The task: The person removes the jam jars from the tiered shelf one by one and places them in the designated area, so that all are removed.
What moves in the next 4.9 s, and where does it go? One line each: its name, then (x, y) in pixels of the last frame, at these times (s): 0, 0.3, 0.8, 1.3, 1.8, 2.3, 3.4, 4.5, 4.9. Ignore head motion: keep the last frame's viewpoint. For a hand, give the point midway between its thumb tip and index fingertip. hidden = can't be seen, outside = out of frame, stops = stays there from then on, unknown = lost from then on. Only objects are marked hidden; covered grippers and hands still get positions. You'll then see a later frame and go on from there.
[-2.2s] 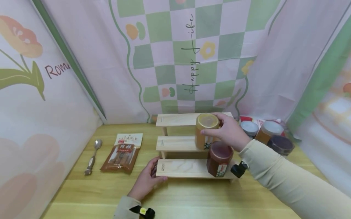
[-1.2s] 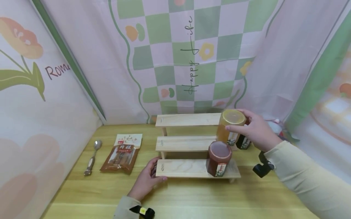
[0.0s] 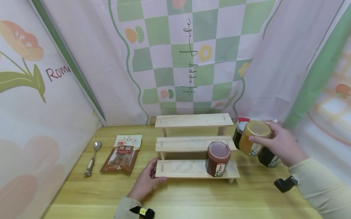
yellow jam jar: (253, 138) (253, 144) (250, 153) (249, 153) (248, 150) (248, 149) (248, 148) stops
right hand: (260, 130) (260, 136) (256, 144) (257, 144) (257, 142) (258, 140) (260, 140) (243, 142) (229, 148)

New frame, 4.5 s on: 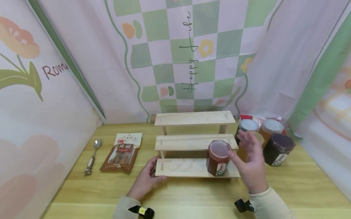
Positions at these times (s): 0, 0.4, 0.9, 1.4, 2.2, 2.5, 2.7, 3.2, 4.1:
red jam jar: (218, 158) (218, 158) (219, 158) (219, 158) (219, 158) (222, 158) (226, 160) (240, 162) (265, 167)
right hand: (245, 141) (230, 147) (228, 150) (226, 155) (222, 158) (224, 160) (228, 161) (243, 164) (267, 168)

